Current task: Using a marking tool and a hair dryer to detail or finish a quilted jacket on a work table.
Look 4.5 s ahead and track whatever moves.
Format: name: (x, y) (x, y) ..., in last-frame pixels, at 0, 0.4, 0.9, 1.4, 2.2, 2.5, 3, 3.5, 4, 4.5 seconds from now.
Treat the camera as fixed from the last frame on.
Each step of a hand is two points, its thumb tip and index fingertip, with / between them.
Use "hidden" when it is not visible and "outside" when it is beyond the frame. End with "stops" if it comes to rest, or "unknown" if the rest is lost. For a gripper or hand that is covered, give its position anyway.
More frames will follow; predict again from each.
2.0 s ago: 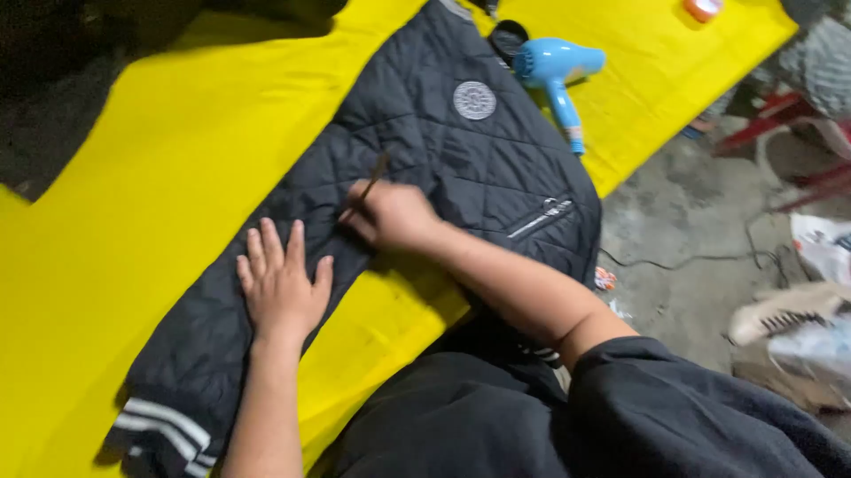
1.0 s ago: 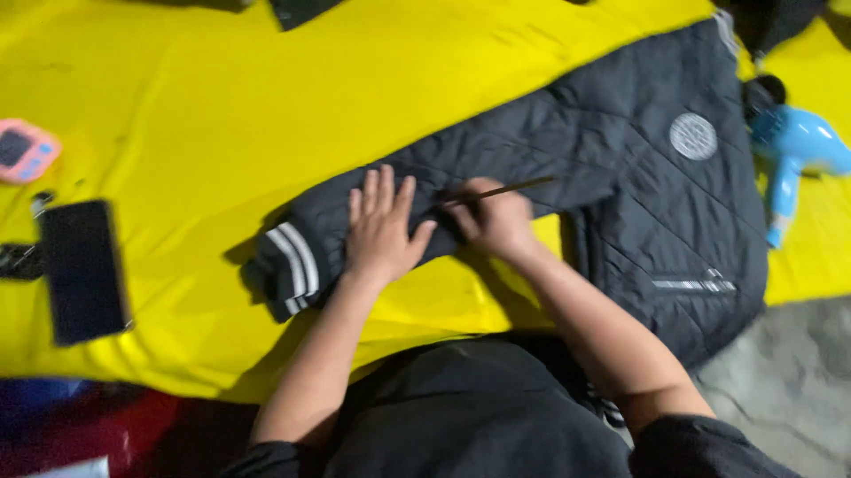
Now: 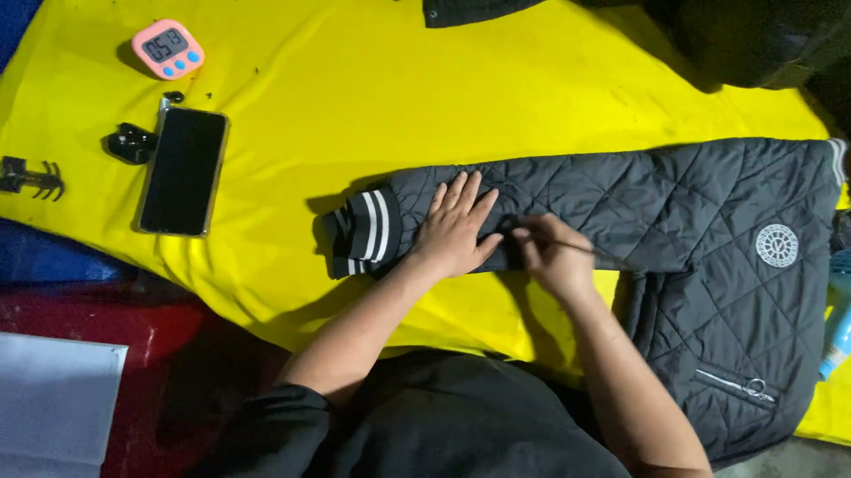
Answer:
stick dauber with cloth tip: (565, 244) (569, 234) (584, 237) (646, 240) (649, 234) (645, 240) (660, 239) (681, 236) (680, 233) (690, 209)
black quilted jacket: (672, 228) (672, 228) (672, 228) (672, 228) (672, 228) (672, 228) (672, 228) (689, 231) (699, 232) (708, 234)
left hand: (500, 236)/(495, 191) (499, 237)/(495, 191) (499, 239)/(495, 193) (504, 238)/(496, 191) (503, 235)/(496, 190) (505, 236)/(497, 191) (502, 238)/(495, 193) (385, 226)/(375, 198) (376, 204)/(359, 165) (349, 223)/(344, 194)
right hand: (515, 233)/(518, 224) (525, 227)/(526, 219) (539, 231)/(542, 228) (589, 225)/(592, 222) (582, 238)/(599, 245) (567, 234)/(571, 247) (588, 236)/(601, 244) (616, 235)/(622, 242) (605, 236)/(613, 242) (616, 226)/(657, 203)

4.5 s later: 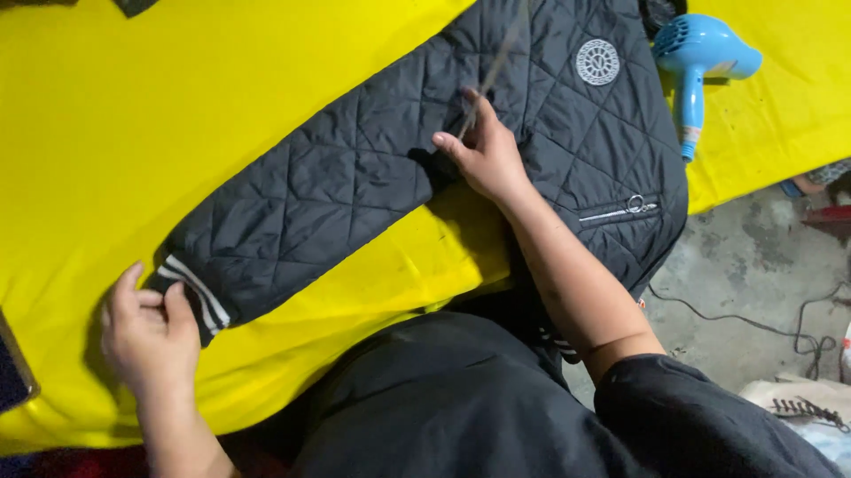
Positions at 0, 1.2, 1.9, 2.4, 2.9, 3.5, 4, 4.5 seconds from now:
stick dauber with cloth tip: (487, 82) (430, 130) (586, 118) outside outside (391, 178) (439, 104) (464, 89)
left hand: (172, 290)/(141, 266) (337, 223)/(311, 177) (344, 223)/(320, 180) (342, 224)/(319, 183) (342, 224)/(320, 182) (339, 204)/(319, 164) (346, 206)/(323, 165) (335, 208)/(318, 170)
right hand: (437, 135)/(466, 89) (353, 215)/(348, 167) (585, 105)/(556, 114) outside (673, 5)/outside (371, 186)/(372, 181) (410, 143)/(415, 139) (432, 137)/(442, 138)

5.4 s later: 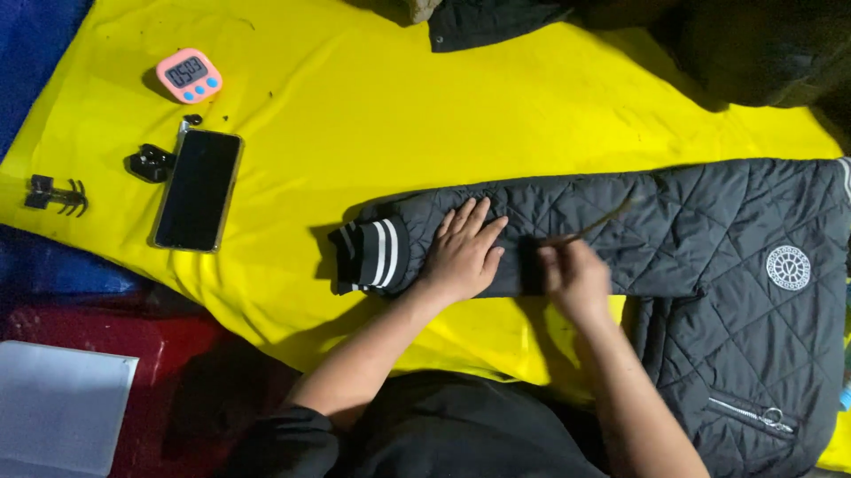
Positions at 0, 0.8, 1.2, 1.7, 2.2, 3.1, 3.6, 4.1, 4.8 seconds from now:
stick dauber with cloth tip: (585, 230) (628, 210) (653, 206) (609, 218) (451, 240) (475, 225) (478, 222) (483, 225) (553, 217)
left hand: (499, 248)/(504, 221) (494, 247)/(503, 222) (496, 248)/(502, 220) (432, 261)/(422, 224) (396, 265)/(395, 231) (411, 257)/(418, 229) (410, 254)/(420, 228) stops
right hand: (545, 250)/(549, 249) (570, 223)/(568, 221) (600, 216)/(603, 213) (548, 226)/(551, 219) (415, 266)/(417, 258) (429, 258)/(436, 259) (438, 265)/(438, 265) (441, 270)/(444, 273) (501, 238)/(502, 234)

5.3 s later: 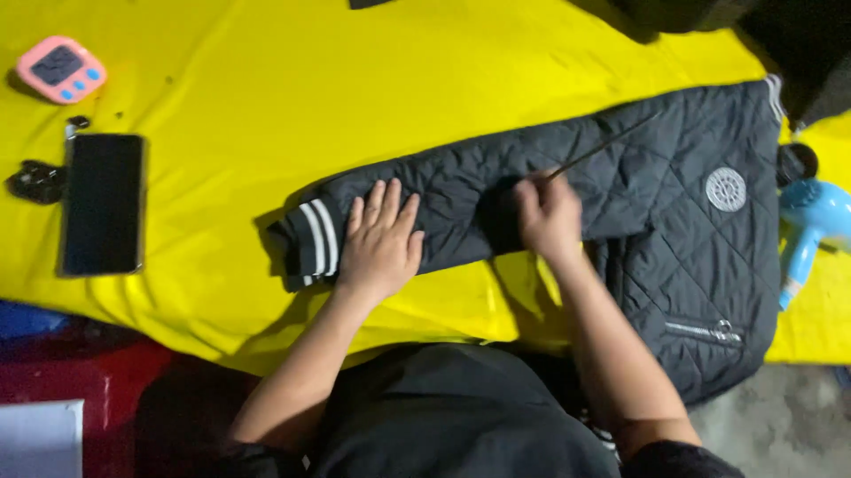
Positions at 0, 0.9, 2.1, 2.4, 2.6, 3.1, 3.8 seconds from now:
blue hair dryer: (819, 222) (819, 222) (645, 270) (615, 279) (521, 279) (505, 296) (586, 223)
left hand: (421, 235)/(415, 196) (421, 237)/(418, 199) (423, 235)/(418, 204) (466, 242)/(456, 196) (455, 255)/(456, 198) (465, 219)/(466, 193) (424, 226)/(425, 200)
right hand: (523, 185)/(528, 181) (440, 239)/(458, 182) unknown

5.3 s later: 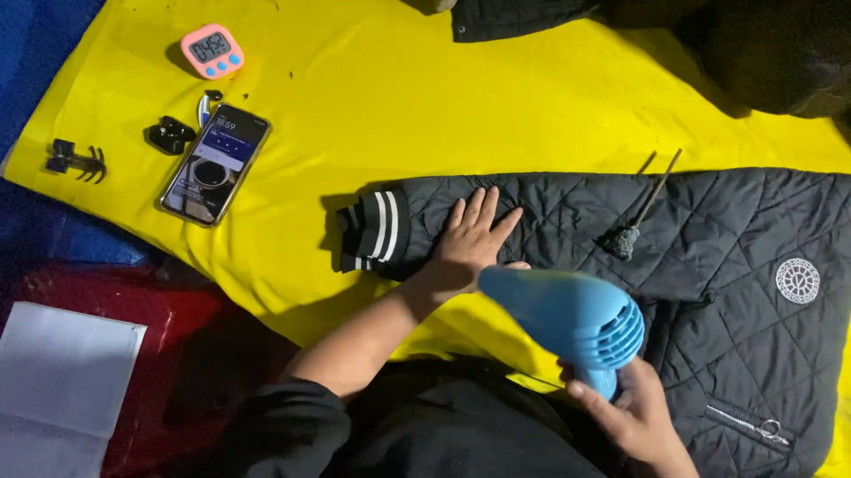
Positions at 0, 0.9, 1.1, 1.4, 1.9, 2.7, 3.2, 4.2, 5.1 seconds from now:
blue hair dryer: (574, 316) (526, 309) (607, 259) (528, 293) (595, 266) (626, 285) (732, 281) outside (843, 290)
left hand: (509, 261)/(519, 211) (520, 250)/(523, 210) (490, 259)/(470, 205) (503, 274)/(502, 227) (503, 286)/(501, 231) (507, 252)/(496, 199) stops
right hand: (578, 382)/(585, 359) (550, 367)/(553, 352) (587, 328)/(600, 300) (546, 354)/(558, 338) (587, 335)/(602, 315) (637, 353)/(642, 327) (717, 351)/(725, 334) (802, 353)/(837, 346) (786, 357)/(820, 351)

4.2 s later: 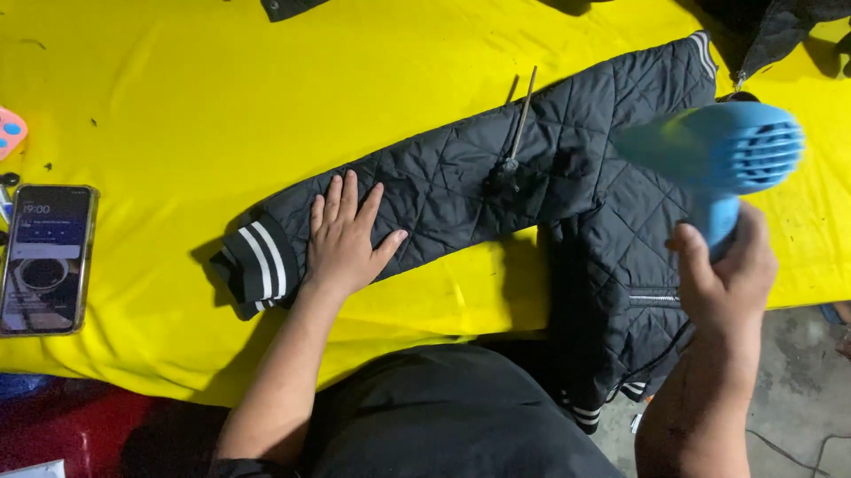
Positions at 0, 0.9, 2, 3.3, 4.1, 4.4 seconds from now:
blue hair dryer: (721, 154) (697, 157) (652, 189) (550, 187) (510, 197) (528, 192)
left hand: (402, 233)/(379, 183) (402, 234)/(378, 185) (399, 236)/(378, 189) (370, 257)/(343, 213) (395, 237)/(384, 191) (393, 240)/(371, 190)
right hand: (680, 230)/(705, 211) (671, 236)/(696, 218) (650, 264)/(659, 242) (540, 275)/(558, 238) (518, 282)/(525, 240) (539, 270)/(552, 239)

